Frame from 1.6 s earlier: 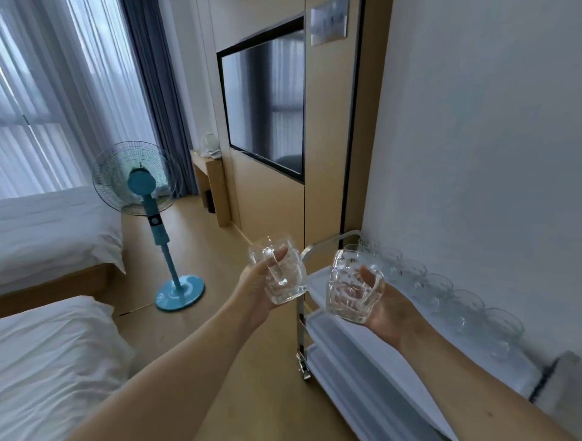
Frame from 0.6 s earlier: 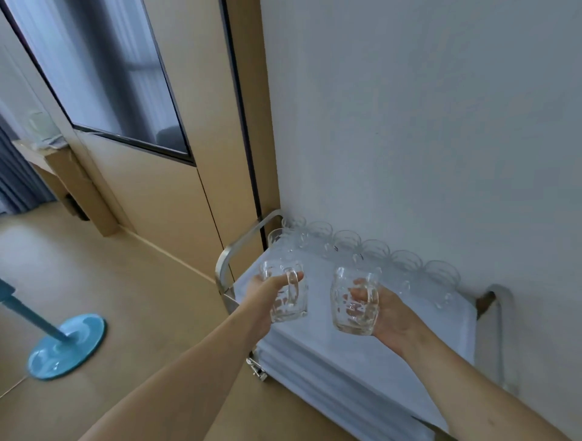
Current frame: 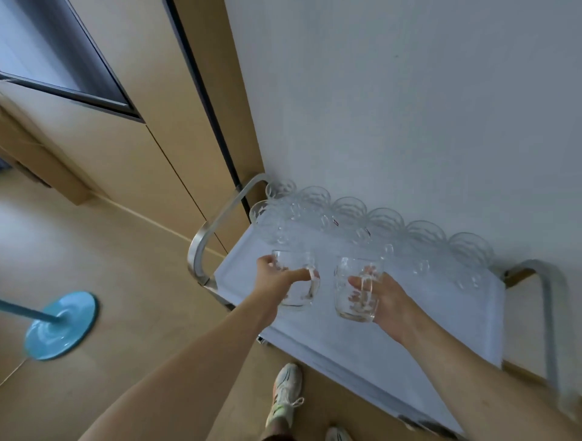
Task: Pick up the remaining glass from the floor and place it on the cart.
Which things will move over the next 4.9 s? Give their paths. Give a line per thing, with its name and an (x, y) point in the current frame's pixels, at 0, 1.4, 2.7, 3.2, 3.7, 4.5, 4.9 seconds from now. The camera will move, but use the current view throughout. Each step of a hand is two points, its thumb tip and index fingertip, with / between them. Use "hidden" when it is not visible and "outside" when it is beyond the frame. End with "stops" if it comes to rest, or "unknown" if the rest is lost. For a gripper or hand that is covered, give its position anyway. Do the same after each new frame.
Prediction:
dimpled glass mug: (295, 277) (304, 254) (300, 219) (303, 223) hidden hidden hidden
dimpled glass mug: (356, 289) (349, 278) (335, 243) hidden hidden hidden hidden
left hand: (315, 270)/(282, 257) (299, 277)/(314, 236) (308, 245)/(314, 214) (401, 249)/(408, 209) outside unknown
right hand: (348, 283)/(348, 274) (345, 300)/(362, 272) (319, 259)/(351, 234) (395, 270)/(446, 247) outside unknown

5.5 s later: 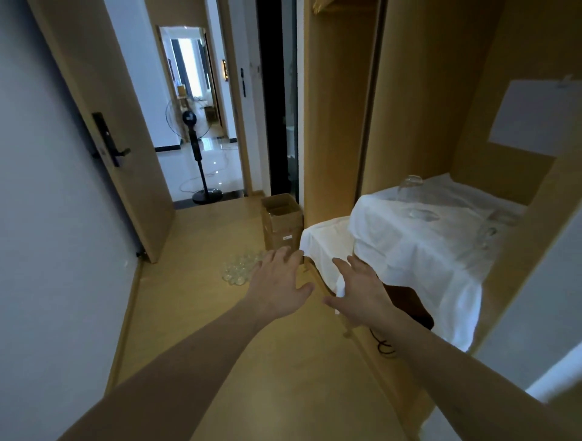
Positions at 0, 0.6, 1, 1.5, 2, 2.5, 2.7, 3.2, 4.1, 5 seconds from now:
tall clear glass tumbler: (409, 194) (409, 194) (409, 194) (409, 194) hidden hidden hidden (444, 212) (458, 155) (481, 197)
dimpled glass mug: (496, 232) (496, 232) (496, 232) (496, 232) (496, 232) (504, 231) (508, 231) (517, 231) (472, 173) (475, 244)
left hand: (313, 282)/(300, 251) (366, 223)/(358, 202) (380, 209)/(378, 191) (395, 195)/(400, 178) (414, 194)/(425, 173) (438, 192)/(456, 190) (452, 195)/(472, 189) (444, 206)/(466, 196) (451, 164)/(456, 148) (470, 199)/(517, 192)
right hand: (321, 294)/(334, 255) (365, 236)/(378, 215) (378, 222)/(397, 206) (393, 209)/(418, 197) (418, 203)/(445, 193) (465, 217)/(488, 205) (478, 224)/(487, 213) (486, 225)/(505, 219) (452, 166)/(495, 171) (450, 205)/(501, 229)

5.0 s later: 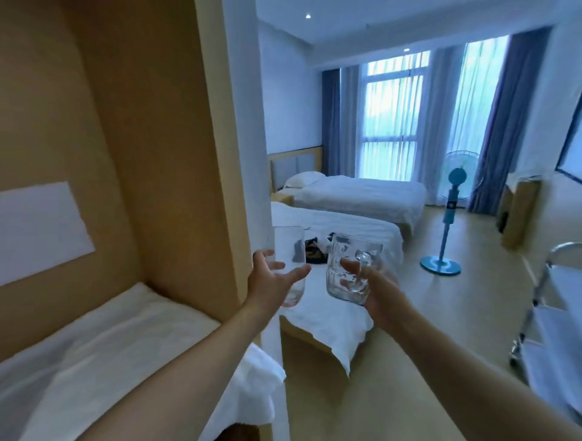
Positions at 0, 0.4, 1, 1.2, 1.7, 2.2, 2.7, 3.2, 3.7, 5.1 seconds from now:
tall clear glass tumbler: (289, 264) (407, 261) (495, 265) (516, 263) (521, 244) (521, 242) (540, 235) (562, 235) (581, 240) outside
dimpled glass mug: (352, 268) (465, 281) (559, 297) (580, 293) (576, 265) (562, 256) outside outside outside outside
left hand: (309, 264)/(275, 249) (431, 266)/(395, 249) (524, 271)/(483, 252) (546, 269)/(506, 250) (542, 250)/(516, 235) (536, 245)/(519, 233) (557, 238)/(540, 228) (576, 236)/(562, 230) outside outside
right hand: (340, 266)/(343, 252) (456, 277)/(457, 264) (555, 281)/(555, 277) (573, 274)/(570, 272) (560, 248)/(569, 251) (548, 239)/(560, 243) (572, 234)/outside outside outside outside

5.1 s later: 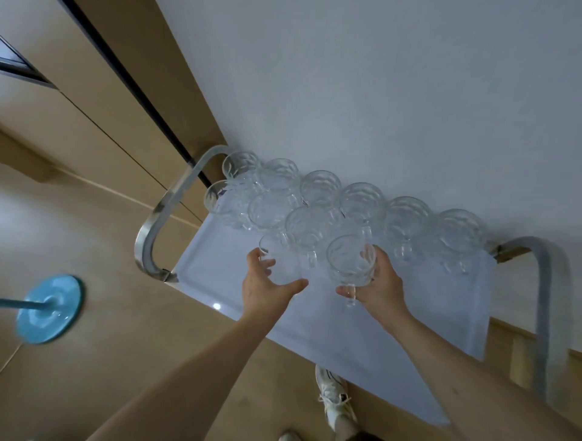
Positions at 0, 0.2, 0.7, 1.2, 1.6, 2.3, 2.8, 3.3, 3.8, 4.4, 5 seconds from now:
tall clear glass tumbler: (280, 256) (280, 250) (281, 249) (278, 249) (253, 257) (207, 320) (253, 367) (282, 321) (287, 304) (283, 300) (269, 257)
dimpled glass mug: (351, 260) (351, 255) (349, 249) (353, 248) stops
left hand: (308, 280)/(268, 252) (308, 274)/(269, 248) (309, 273)/(272, 247) (301, 277)/(269, 246) (267, 289)/(246, 250) (221, 354)/(202, 311) (265, 396)/(250, 356) (293, 342)/(278, 314) (296, 324)/(279, 292) (256, 290)/(254, 273) (253, 288)/(252, 274)
right hand: (333, 291)/(361, 248) (333, 286)/(361, 251) (332, 277)/(361, 245) (356, 277)/(372, 253) (345, 309)/(369, 290) (274, 363)/(296, 338) (286, 372)/(303, 353) (307, 337)/(320, 324) (302, 329)/(312, 318) (270, 313)/(293, 296) (258, 264)/(277, 250)

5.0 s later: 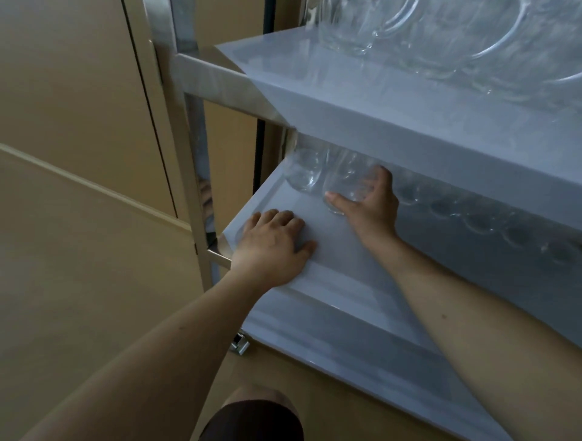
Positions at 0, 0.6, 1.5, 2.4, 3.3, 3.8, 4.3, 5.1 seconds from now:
tall clear glass tumbler: (350, 180) (345, 166) hidden hidden hidden hidden hidden hidden
left hand: (313, 238)/(301, 222) (311, 238)/(299, 226) (321, 269)/(303, 250) unknown
right hand: (326, 193)/(364, 169) (320, 181)/(356, 167) (365, 286)/(384, 264) unknown

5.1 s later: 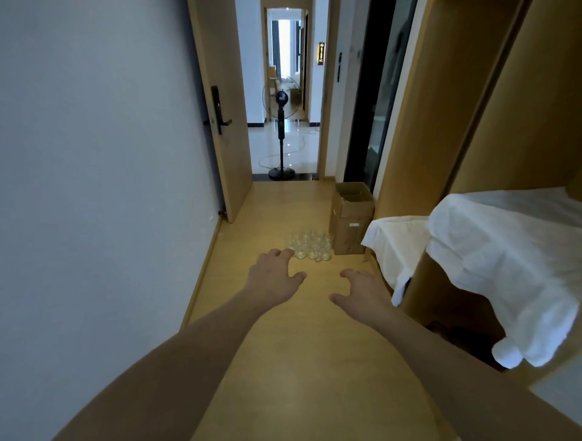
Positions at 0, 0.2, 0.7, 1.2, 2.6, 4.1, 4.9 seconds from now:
left hand: (305, 270)/(291, 250) (305, 258)/(293, 242) (321, 216)/(309, 206) (324, 199)/(314, 192) (312, 178)/(306, 179) (316, 247)/(315, 248) (315, 248)/(316, 251)
right hand: (328, 292)/(341, 271) (326, 277)/(338, 260) (337, 228)/(345, 217) (340, 207)/(347, 201) (322, 185)/(328, 185) (318, 250)/(321, 253) (325, 250)/(324, 252)

